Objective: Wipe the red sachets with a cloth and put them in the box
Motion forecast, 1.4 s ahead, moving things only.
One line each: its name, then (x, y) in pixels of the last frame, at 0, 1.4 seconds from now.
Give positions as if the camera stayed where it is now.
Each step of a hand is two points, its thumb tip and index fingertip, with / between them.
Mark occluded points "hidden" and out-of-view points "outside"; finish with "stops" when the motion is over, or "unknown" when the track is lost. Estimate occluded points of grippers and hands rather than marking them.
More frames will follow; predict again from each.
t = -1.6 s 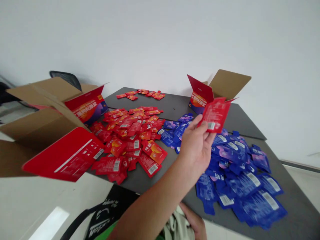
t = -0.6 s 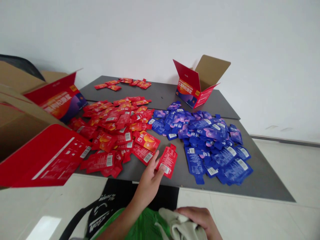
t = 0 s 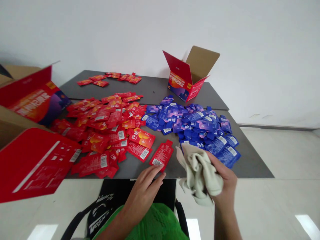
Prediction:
pale green cloth: (199, 173) (168, 156)
right hand: (199, 167)/(201, 154) (171, 154)/(163, 144)

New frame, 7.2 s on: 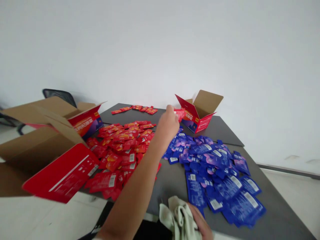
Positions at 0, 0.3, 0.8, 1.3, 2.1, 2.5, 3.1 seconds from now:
pale green cloth: hidden outside outside outside (166, 221) (178, 198) (168, 217)
red sachet: (179, 115) (191, 184) (174, 196) (171, 200) (174, 191) (169, 207) (175, 187)
left hand: (174, 116)/(175, 111) (180, 190)/(190, 189) (176, 226)/(182, 220) (161, 236)/(171, 230) (158, 229)/(166, 235) (157, 225)/(165, 235) (157, 224)/(165, 234)

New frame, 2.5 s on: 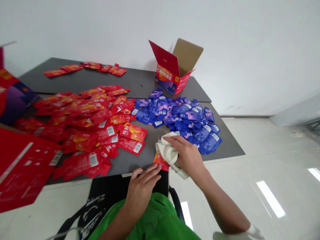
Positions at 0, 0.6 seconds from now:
pale green cloth: (169, 152) (164, 167)
red sachet: (162, 160) (165, 145)
right hand: (171, 151)/(162, 140) (169, 160)/(158, 150)

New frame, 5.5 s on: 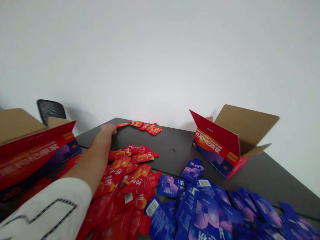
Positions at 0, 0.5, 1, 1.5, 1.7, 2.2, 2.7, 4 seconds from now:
red sachet: hidden hidden (245, 153) hidden hidden hidden hidden outside

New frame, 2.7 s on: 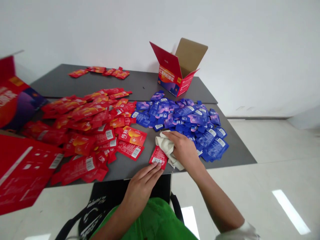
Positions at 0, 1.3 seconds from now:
pale green cloth: (167, 147) (160, 171)
red sachet: (159, 157) (162, 147)
right hand: (173, 146)/(162, 136) (166, 165)/(153, 155)

